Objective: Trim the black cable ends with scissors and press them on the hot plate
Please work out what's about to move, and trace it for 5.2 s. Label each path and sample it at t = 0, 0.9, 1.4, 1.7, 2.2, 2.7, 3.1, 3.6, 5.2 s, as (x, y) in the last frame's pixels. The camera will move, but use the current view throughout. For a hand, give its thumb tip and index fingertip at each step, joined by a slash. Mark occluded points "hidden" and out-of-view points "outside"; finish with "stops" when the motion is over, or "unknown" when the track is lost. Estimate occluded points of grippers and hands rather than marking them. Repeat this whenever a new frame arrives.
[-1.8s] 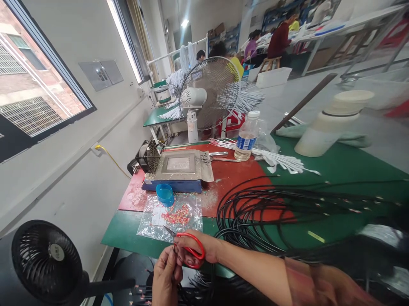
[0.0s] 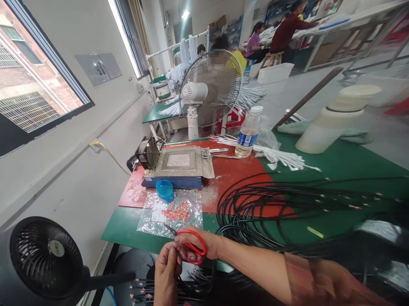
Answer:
red-handled scissors: (187, 238) (187, 239) (186, 238) (186, 237) (185, 238) (185, 238) (185, 239) (185, 238) (170, 279)
black cable: (213, 274) (213, 275) (213, 274) (213, 273) (213, 273) (212, 273) (213, 274) (214, 273) (209, 301)
left hand: (173, 247)/(180, 257) (173, 246)/(180, 255) (172, 246)/(179, 258) (172, 245)/(180, 254) (172, 243)/(177, 242) (173, 243)/(176, 241) (172, 244)/(174, 241) (173, 243)/(176, 241) (157, 258)/(161, 261)
right hand: (175, 240)/(183, 258) (176, 240)/(183, 257) (175, 240)/(183, 257) (176, 239)/(182, 257) (175, 237)/(181, 257) (174, 238)/(180, 256) (174, 243)/(180, 257) (174, 239)/(181, 256) (168, 283)/(171, 280)

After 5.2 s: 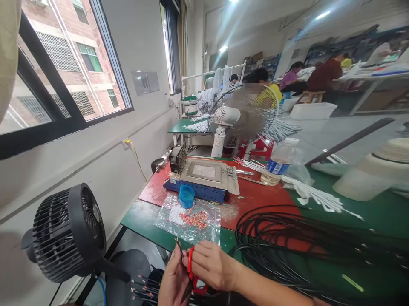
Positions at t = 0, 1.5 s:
red-handled scissors: (192, 266) (194, 186)
black cable: (229, 296) (211, 223)
right hand: (191, 268)/(192, 268) (193, 188)/(196, 194)

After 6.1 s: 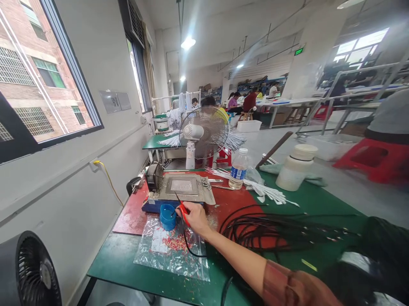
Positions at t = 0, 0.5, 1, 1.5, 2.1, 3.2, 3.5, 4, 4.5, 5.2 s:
red-handled scissors: (183, 209) (197, 209) (229, 212) (276, 215) (184, 278) (191, 297) (190, 293) (191, 266) stops
black cable: (198, 256) (208, 246) (249, 244) (229, 285) hidden hidden hidden hidden hidden hidden
right hand: (177, 208)/(182, 215) (186, 207)/(187, 212) (218, 204)/(220, 210) (261, 213)/(268, 214) (175, 291)/(177, 301) (178, 300)/(197, 298) (179, 298)/(196, 295) (180, 268)/(191, 284) (181, 274)/(190, 285) (183, 274)/(187, 289)

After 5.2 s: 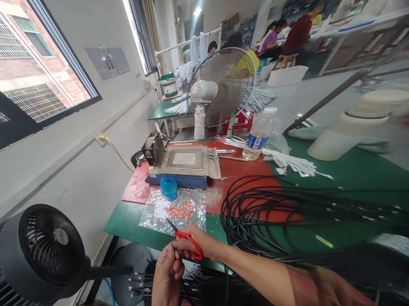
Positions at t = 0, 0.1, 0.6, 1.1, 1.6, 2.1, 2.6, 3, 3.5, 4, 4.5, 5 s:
black cable: (227, 281) (226, 281) (223, 281) (222, 279) (222, 279) (220, 277) (219, 277) (219, 278) (217, 279) (221, 280) stops
left hand: (173, 246)/(178, 251) (172, 246)/(177, 251) (172, 245)/(174, 242) (174, 245)/(180, 249) (173, 247)/(180, 252) (172, 249)/(176, 261) (173, 250)/(177, 264) (172, 249)/(177, 258) (172, 246)/(180, 250) (172, 243)/(176, 241) stops
right hand: (175, 244)/(179, 254) (175, 238)/(179, 255) (173, 249)/(183, 253) (174, 238)/(180, 255) (174, 239)/(182, 255) (176, 243)/(183, 256) (175, 243)/(183, 256) (175, 240)/(184, 257) (175, 239)/(181, 257) (175, 236)/(179, 253) (174, 240)/(183, 252) (175, 234)/(183, 252)

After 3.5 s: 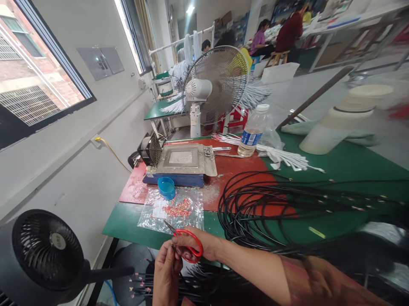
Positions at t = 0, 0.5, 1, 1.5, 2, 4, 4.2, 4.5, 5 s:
red-handled scissors: (184, 238) (183, 235) (182, 236) (183, 235) (184, 236) (170, 176) (176, 155) (179, 147) (177, 149)
black cable: (215, 275) (219, 276) (218, 277) (218, 277) (219, 279) (194, 211) (207, 198) (214, 192) (212, 193)
left hand: (171, 245)/(179, 249) (170, 243)/(175, 240) stops
right hand: (173, 238)/(179, 255) (174, 235)/(178, 251) (172, 240)/(182, 251) (173, 233)/(181, 251) (173, 236)/(180, 251) (166, 178)/(172, 183) (171, 158)/(177, 163) (176, 148)/(181, 152) (174, 152)/(178, 155)

